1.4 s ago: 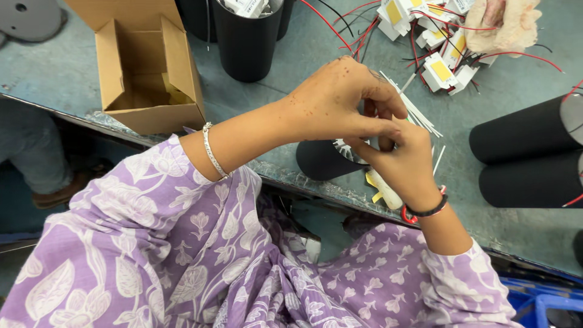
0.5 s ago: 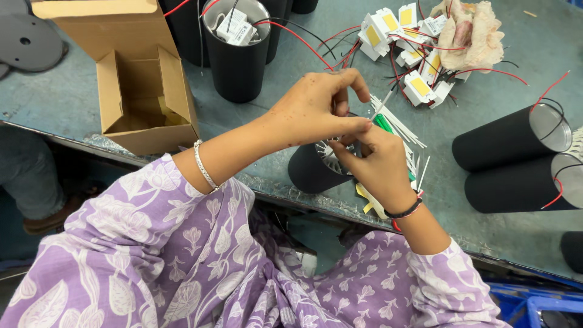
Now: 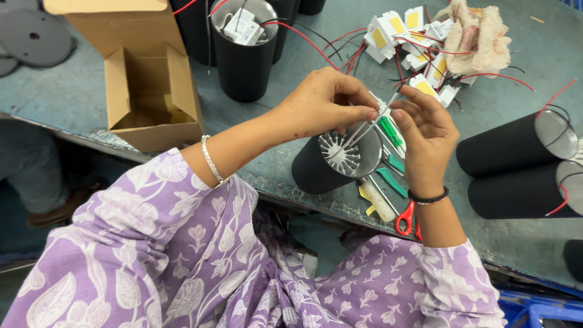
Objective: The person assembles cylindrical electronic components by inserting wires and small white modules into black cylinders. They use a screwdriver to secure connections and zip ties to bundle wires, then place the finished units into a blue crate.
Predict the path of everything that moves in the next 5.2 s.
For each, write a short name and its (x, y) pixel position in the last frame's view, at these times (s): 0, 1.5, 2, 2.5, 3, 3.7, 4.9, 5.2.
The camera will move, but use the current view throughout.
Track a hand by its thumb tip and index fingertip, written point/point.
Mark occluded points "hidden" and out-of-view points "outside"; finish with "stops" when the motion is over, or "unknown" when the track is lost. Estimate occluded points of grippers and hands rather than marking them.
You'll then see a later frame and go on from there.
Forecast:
black cylinder housing with finned heat sink and sleeved wires: (335, 159) (330, 160) (321, 148) (314, 149) (316, 150) (315, 143) (307, 119) (307, 119)
left hand: (369, 117)/(371, 113) (363, 111)/(360, 106) (355, 96)/(354, 91) (357, 104)/(356, 98) (363, 117)/(364, 100) (365, 112)/(367, 97) (328, 123)/(330, 116) unknown
right hand: (397, 114)/(407, 95) (370, 138)/(377, 128) (354, 149)/(346, 131) (390, 155)/(418, 119) (485, 192)/(513, 169) outside (407, 193)/(404, 192) (398, 194)/(395, 192)

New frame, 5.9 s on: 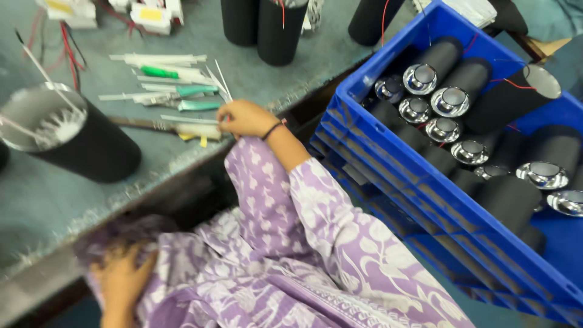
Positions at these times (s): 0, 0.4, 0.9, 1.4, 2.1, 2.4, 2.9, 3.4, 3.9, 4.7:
metal file with pale handle: (166, 127) (166, 127) (166, 127) (166, 127) (166, 127) (166, 127) (166, 127) (166, 127) (166, 127) (161, 143)
folded yellow sticker scrap: (186, 137) (186, 137) (186, 137) (186, 137) (186, 137) (186, 137) (186, 137) (186, 137) (186, 137) (174, 153)
left hand: (155, 255)/(144, 239) (160, 219)/(153, 207) (154, 209)/(141, 194) (147, 210)/(137, 198) (155, 214)/(149, 205) (157, 219)/(150, 206) (149, 221)/(143, 213) (150, 219)/(144, 211) (150, 216)/(135, 209) (139, 208)/(134, 209)
right hand: (217, 127)/(219, 123) (223, 124)/(223, 124) (228, 140)/(233, 138) (230, 245)/(228, 236) (288, 146)/(294, 145) (288, 167)/(290, 166) (285, 141)/(292, 138) (292, 127)/(294, 129) (244, 216)/(242, 209) (185, 154)/(180, 135)

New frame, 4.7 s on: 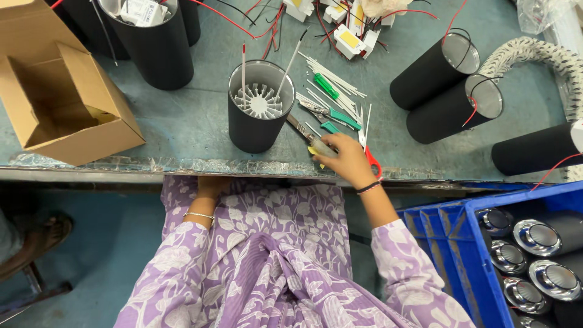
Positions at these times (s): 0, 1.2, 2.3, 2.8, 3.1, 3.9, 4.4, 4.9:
metal file with pale handle: (310, 138) (384, 127) stops
folded yellow sticker scrap: (312, 151) hidden (265, 217) (267, 221) (268, 226) hidden hidden (256, 199)
left hand: (234, 167)/(228, 165) (240, 174)/(232, 162) (263, 227)/(266, 210) (262, 224)/(268, 216) (265, 222)/(272, 216) (275, 239)/(279, 231) (272, 226)/(269, 224) (251, 204)/(252, 190)
right hand: (318, 157)/(324, 141) (385, 152)/(391, 146) (278, 221)/(274, 215) (277, 226)/(275, 221) (276, 225)/(275, 220) (285, 231)/(292, 228) (282, 227)/(292, 235) (314, 179)/(323, 172)

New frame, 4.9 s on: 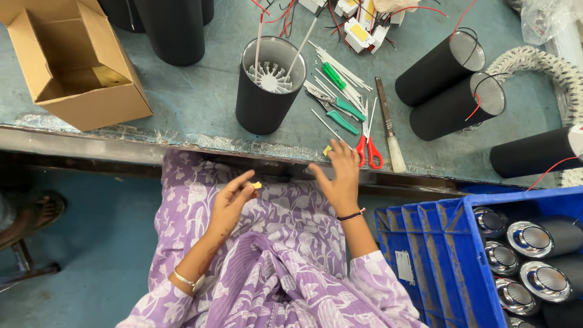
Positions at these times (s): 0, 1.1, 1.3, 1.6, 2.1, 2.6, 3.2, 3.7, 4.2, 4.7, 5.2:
black cylinder housing with finned heat sink and sleeved wires: (269, 87) (269, 87) (269, 87) (269, 87) (269, 87) (269, 87) (269, 87) (269, 87) (269, 87) (269, 96) (267, 103)
left hand: (251, 189)/(253, 175) (260, 224)/(269, 214) (261, 224)/(268, 215) (258, 225)/(261, 215) (132, 146)/(132, 143) (67, 63)/(55, 43) (162, 159)/(152, 140) (226, 103)/(199, 79) (294, 62)/(284, 29) (314, 36)/(315, 38) (309, 41)/(316, 25)
right hand: (315, 166)/(325, 160) (280, 209)/(281, 200) (277, 210)/(279, 202) (270, 214)/(273, 206) (276, 214)/(273, 203) (292, 215)/(291, 208) (525, 205)/(535, 203) (457, 238)/(455, 229) (463, 239)/(458, 228) (463, 240)/(459, 230) (444, 155)/(447, 150)

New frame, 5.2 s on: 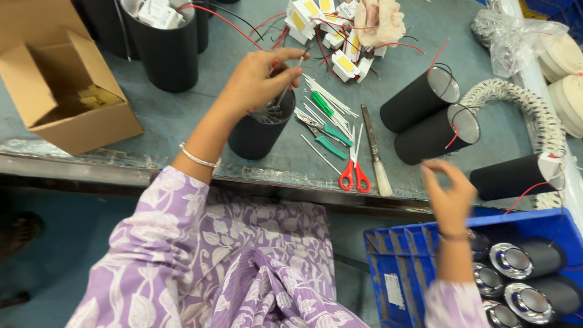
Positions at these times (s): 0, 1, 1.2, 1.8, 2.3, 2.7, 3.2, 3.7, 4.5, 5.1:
black cylinder housing with finned heat sink and sleeved wires: (261, 126) (268, 125) (265, 125) (231, 125) (250, 123) (249, 123) (241, 122) stops
white driver module with red and black wires: (344, 65) (363, 59) (334, 126) (307, 165) (310, 164) (307, 161) (297, 155) stops
green-handled screwdriver: (322, 104) (322, 104) (322, 104) (322, 104) (322, 104) (322, 104) (322, 104) (322, 104) (322, 104) (335, 91)
left hand: (299, 71)/(305, 57) (299, 68)/(305, 48) (299, 67)/(305, 48) (285, 116)/(294, 92) (283, 174)/(302, 158) (288, 169)/(293, 161) (285, 173)/(285, 169) stops
right hand: (429, 173)/(431, 168) (368, 63)/(379, 57) (334, 151)/(330, 141) (301, 182)/(310, 170) (315, 177)/(314, 157) (325, 151)/(321, 148) (301, 167)/(297, 150) (298, 165)/(297, 147) (347, 140)/(347, 129) (332, 104)/(345, 85)

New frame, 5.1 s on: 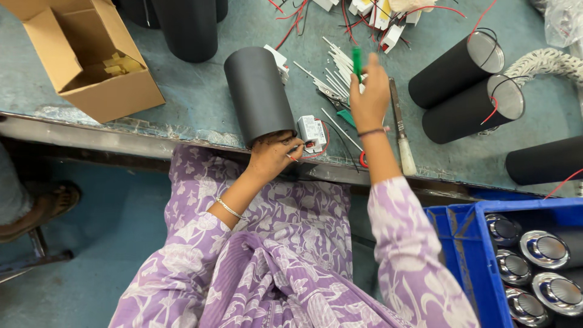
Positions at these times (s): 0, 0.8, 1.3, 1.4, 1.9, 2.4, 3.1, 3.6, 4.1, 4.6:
white driver module with red and black wires: (312, 132) (312, 132) (312, 132) (312, 132) (312, 132) (312, 132) (309, 129) (309, 134) (305, 136) (299, 134)
green-handled screwdriver: (357, 64) (345, 127) (352, 126) (349, 126) (350, 125) (341, 127) (342, 125) (342, 131) (347, 136) (337, 131)
left hand: (301, 145)/(299, 144) (302, 146)/(300, 143) (302, 146)/(299, 143) (302, 146)/(299, 143) (301, 145)/(299, 143) (301, 145)/(298, 143) (299, 147)/(296, 146) (300, 152)/(298, 147) (283, 168)/(281, 162) (295, 157)/(294, 150)
right hand: (353, 78)/(369, 57) (333, 136)/(361, 113) (333, 131)/(363, 115) (332, 130)/(361, 114) (332, 131)/(365, 112) (325, 133)/(347, 115) (325, 132)/(351, 111) (326, 137)/(355, 117) (329, 137)/(359, 122) (319, 132)/(348, 119)

